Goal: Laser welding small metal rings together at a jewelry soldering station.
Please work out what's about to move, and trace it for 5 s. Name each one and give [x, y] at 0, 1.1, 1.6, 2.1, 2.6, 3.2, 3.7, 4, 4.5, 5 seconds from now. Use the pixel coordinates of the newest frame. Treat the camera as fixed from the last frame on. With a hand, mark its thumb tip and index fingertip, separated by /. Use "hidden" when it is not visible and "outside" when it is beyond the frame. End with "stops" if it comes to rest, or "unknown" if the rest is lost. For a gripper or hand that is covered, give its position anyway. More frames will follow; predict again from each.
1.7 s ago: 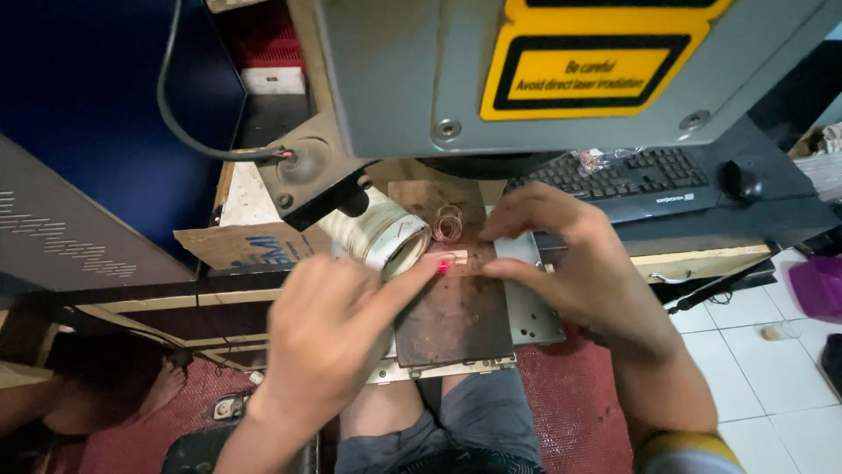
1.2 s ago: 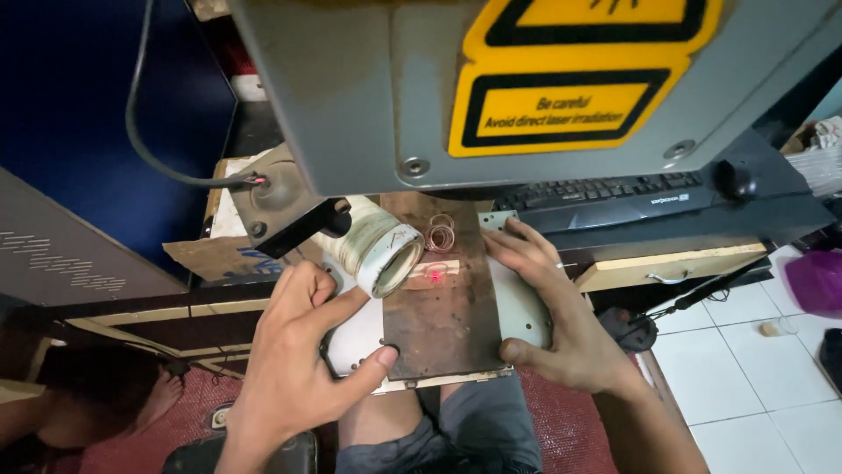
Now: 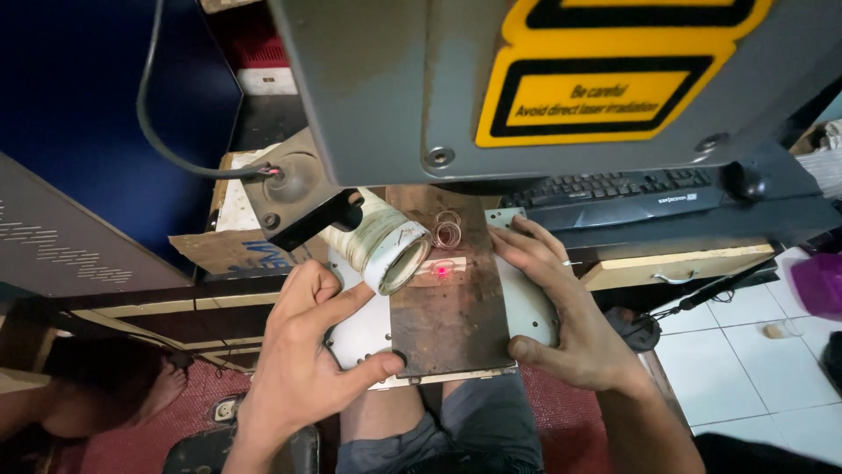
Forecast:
small copper-colored ring: hidden hidden hidden hidden hidden hidden [433, 351] [437, 338] [440, 263] [439, 266]
left hand: [400, 360]/[377, 289] [258, 309]/[295, 267] [225, 319]/[185, 283] [210, 318]/[177, 291] [198, 317]/[191, 307] [417, 368]/[363, 317] [454, 372]/[421, 320] [464, 362]/[433, 298] [411, 259]/[425, 258] [415, 254]/[428, 263]
right hand: [513, 347]/[495, 249] [557, 252]/[542, 178] [533, 240]/[567, 185] [554, 219]/[582, 175] [509, 238]/[518, 224] [456, 230]/[465, 226] [454, 346]/[453, 329] [449, 338]/[452, 332] [445, 260]/[455, 252] [451, 265]/[455, 252]

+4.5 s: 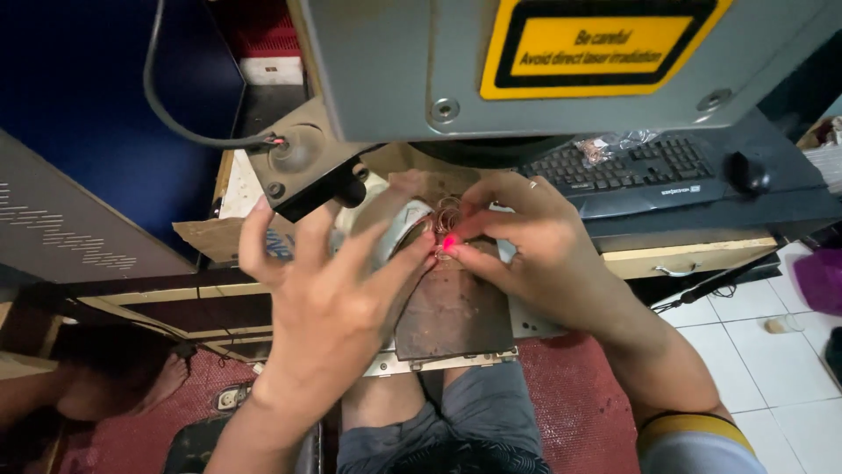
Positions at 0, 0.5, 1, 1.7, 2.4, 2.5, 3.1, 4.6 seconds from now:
left hand: [417, 242]/[431, 241] [420, 237]/[434, 246] [423, 250]/[436, 244] [405, 333]/[400, 255] [406, 332]/[401, 247] [405, 330]/[400, 248] [398, 334]/[393, 263] [282, 330]/[271, 270]
right hand: [449, 245]/[459, 237] [456, 249]/[460, 237] [456, 250]/[459, 238] [518, 333]/[496, 230] [516, 339]/[498, 230] [516, 340]/[499, 229] [522, 336]/[504, 232] [572, 205]/[581, 189]

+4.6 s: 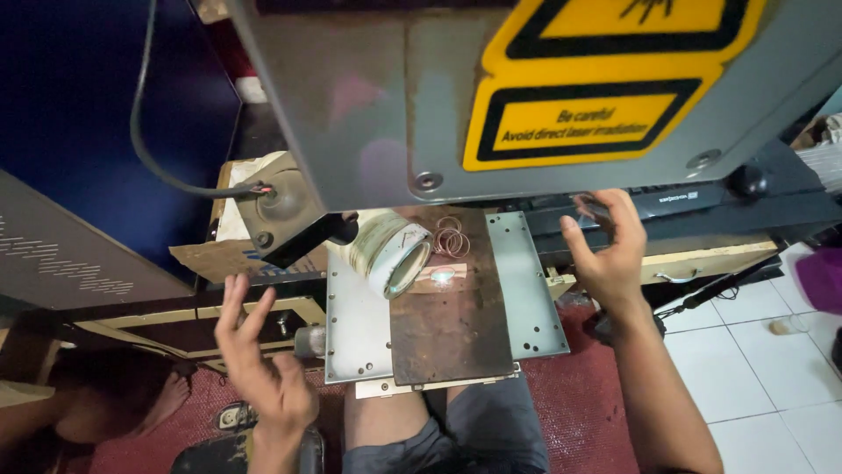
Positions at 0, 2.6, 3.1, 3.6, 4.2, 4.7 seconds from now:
clear plastic bag of rings: hidden [629, 155] [579, 365] [517, 420] [496, 432] [515, 415]
small white paper tag: hidden hidden [562, 385] [496, 425] [482, 427] [492, 417]
right hand: [569, 217]/[577, 200] [641, 150]/[646, 145] [601, 367]/[599, 368] [592, 400]/[523, 429] [530, 447]/[504, 435] [520, 423]/[509, 409]

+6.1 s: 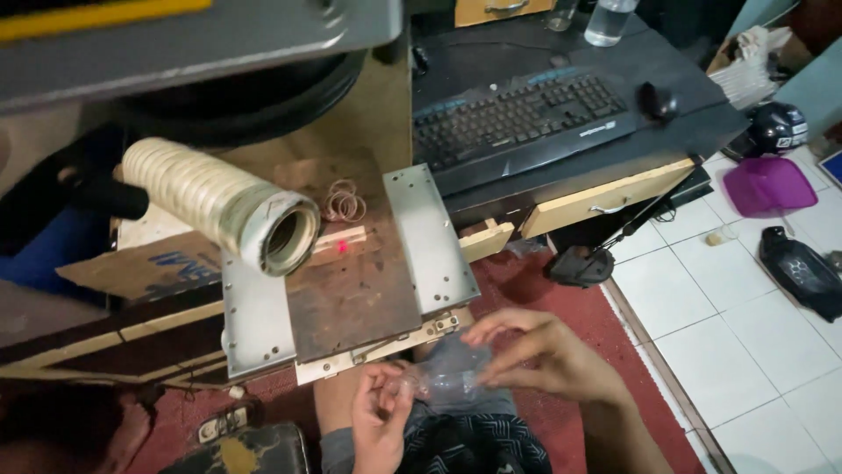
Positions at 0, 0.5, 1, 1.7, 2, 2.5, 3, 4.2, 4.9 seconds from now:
clear plastic bag of rings: [441, 379] [437, 401] [445, 391] [461, 376] [471, 381] [428, 397] [407, 403] [413, 413] [403, 410]
left hand: [409, 385]/[401, 377] [404, 407]/[395, 389] [418, 396]/[410, 381] [447, 391]/[442, 375] [459, 402]/[449, 386] [440, 421]/[423, 380] [411, 405]/[416, 397] [407, 412]/[414, 402] [396, 407]/[409, 398]
right hand: [487, 392]/[476, 379] [497, 157]/[496, 158] [498, 156]/[485, 146] [533, 342]/[526, 328] [462, 412]/[471, 382] [442, 415]/[446, 392] [428, 421]/[427, 396] [425, 421]/[423, 410] [416, 421]/[410, 413]

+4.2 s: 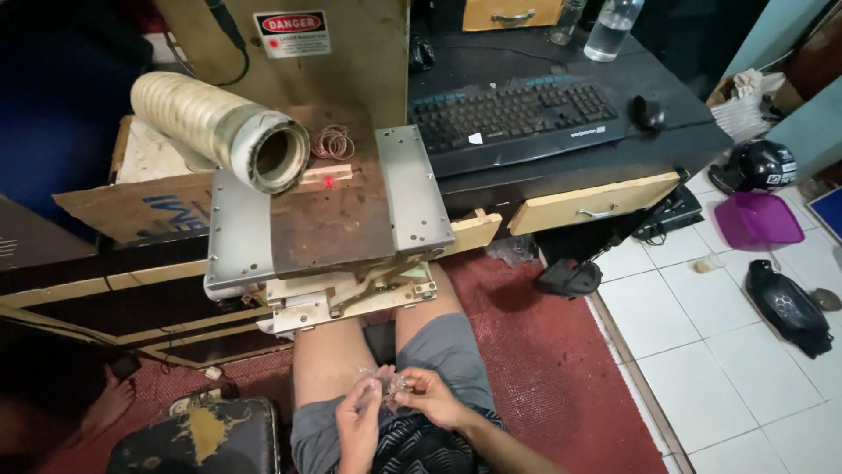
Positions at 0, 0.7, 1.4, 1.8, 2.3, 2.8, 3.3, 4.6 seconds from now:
clear plastic bag of rings: [384, 388] [375, 388] [364, 390] [366, 386] [366, 389] [365, 386] [366, 383] [359, 388]
small white paper tag: [475, 138] [475, 138] [475, 138] [475, 139] [510, 209] [442, 343] [430, 343] [409, 323]
left hand: [378, 385]/[387, 377] [369, 385]/[383, 378] [360, 387]/[360, 378] [364, 385]/[361, 374] [363, 382]/[375, 390] [360, 381]/[370, 399] [363, 381]/[374, 390] [363, 384]/[369, 371]
right hand: [396, 397]/[394, 387] [387, 399]/[382, 392] [483, 163]/[483, 153] [475, 143]/[477, 131] [521, 199]/[518, 214] [426, 356]/[425, 334] [415, 361]/[426, 328] [415, 333]/[398, 320]

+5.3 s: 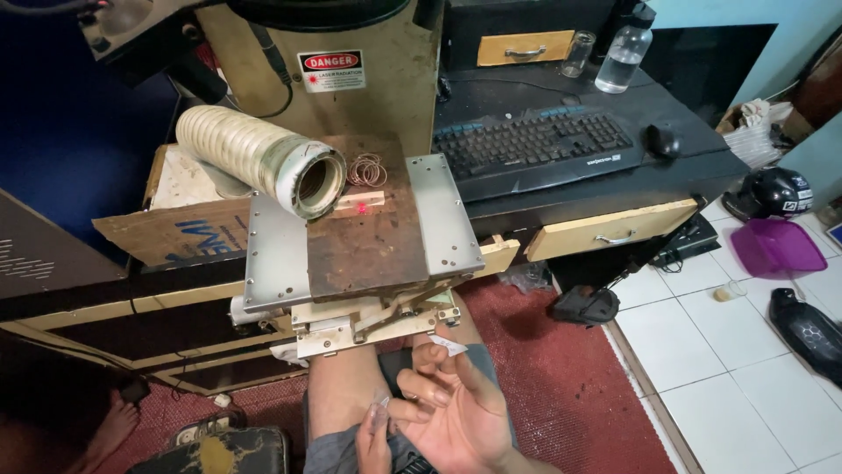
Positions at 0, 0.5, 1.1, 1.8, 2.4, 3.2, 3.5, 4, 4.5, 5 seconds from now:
small white paper tag: [449, 346] [448, 345] [437, 339] stops
right hand: [459, 353]/[443, 355] [456, 350]/[440, 359] [446, 347]/[433, 325] [445, 350]/[431, 326] [442, 349]/[429, 329] [435, 351]/[423, 337] [431, 353]/[429, 355] [432, 357]/[430, 364] stops

